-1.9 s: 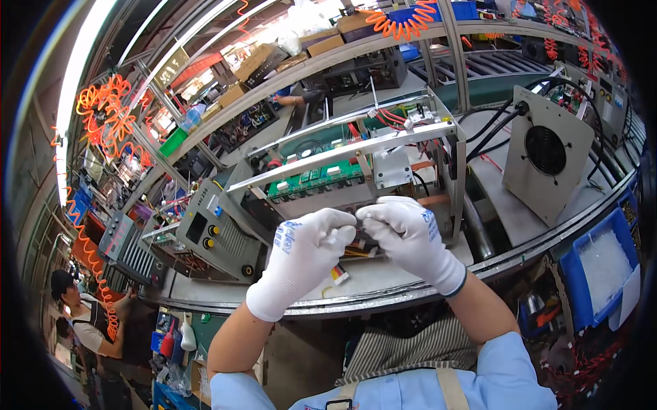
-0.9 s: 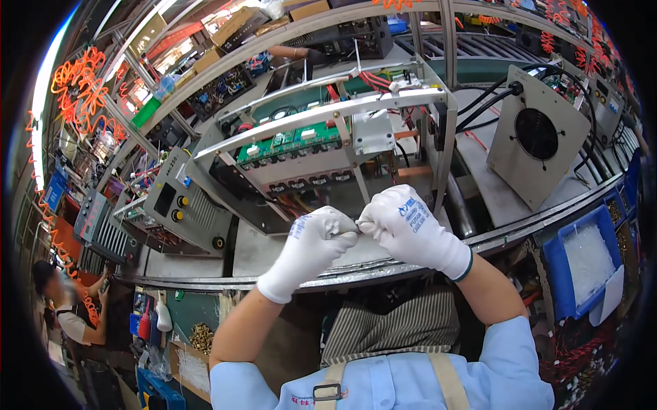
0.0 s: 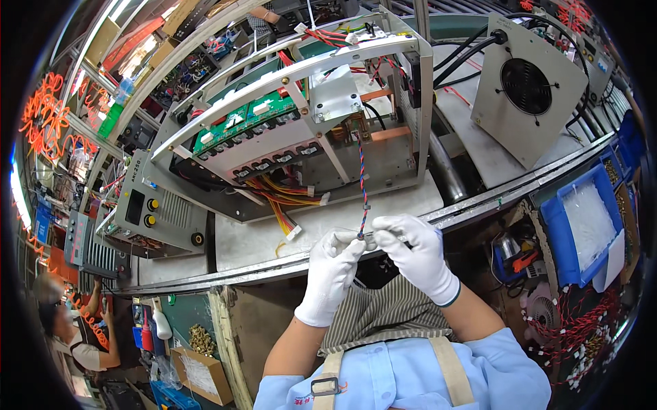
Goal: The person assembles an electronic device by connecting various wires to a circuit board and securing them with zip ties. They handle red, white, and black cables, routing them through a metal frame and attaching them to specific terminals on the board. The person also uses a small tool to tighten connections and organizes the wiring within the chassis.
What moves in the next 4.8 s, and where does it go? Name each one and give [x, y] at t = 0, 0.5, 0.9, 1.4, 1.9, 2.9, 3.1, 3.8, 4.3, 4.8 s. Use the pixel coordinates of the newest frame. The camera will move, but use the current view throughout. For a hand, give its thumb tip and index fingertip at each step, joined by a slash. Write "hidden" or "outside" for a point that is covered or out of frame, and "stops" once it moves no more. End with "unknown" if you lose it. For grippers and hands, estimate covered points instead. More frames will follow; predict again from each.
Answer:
twisted red and blue wire: [363, 190] [361, 188] [363, 187] [376, 182] [356, 172] [357, 180] [367, 182] [377, 177] [401, 167] hidden
grey welder chassis with yellow knobs: [147, 212] [147, 212] [147, 212] [147, 212] [147, 212] [147, 212] [147, 212] [147, 212] [147, 212] [144, 226]
left hand: [361, 238]/[360, 238] [363, 237]/[365, 233] [368, 238]/[367, 234] [373, 247]/[373, 237] [383, 239]/[386, 226] [382, 244]/[384, 232] [374, 241]/[374, 230] [380, 246]/[382, 237] [392, 264]/[401, 249] [157, 223]/[157, 226]
right hand: [380, 235]/[378, 222] [398, 232]/[398, 218] [388, 235]/[387, 223] [383, 236]/[383, 219] [388, 225]/[387, 201] [390, 240]/[385, 224] [392, 242]/[388, 225] [405, 236]/[404, 210] [411, 229]/[411, 208] [422, 130]/[443, 95]

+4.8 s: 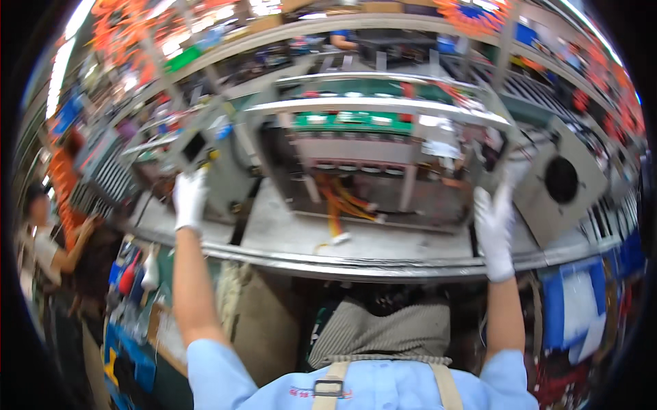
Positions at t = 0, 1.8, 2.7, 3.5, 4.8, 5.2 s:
twisted red and blue wire: hidden hidden [607, 315] [374, 245] [272, 184] [267, 196]
grey welder chassis with yellow knobs: [190, 164] hidden [246, 148] [232, 157] stops

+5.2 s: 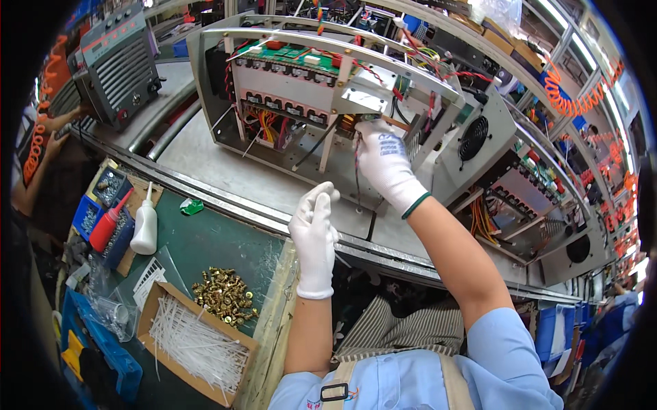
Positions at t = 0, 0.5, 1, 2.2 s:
twisted red and blue wire: [357, 172] [361, 188] [372, 192] hidden
bunch of white zip ties: [340, 259] [354, 278] [365, 271] [358, 295]
left hand: [332, 194]/[332, 185] [372, 216]/[370, 212] [373, 199]/[374, 202] [376, 229]/[381, 226]
right hand: [367, 145]/[361, 127] [381, 241]/[367, 238] [392, 239]/[373, 250] [371, 250]/[362, 251]

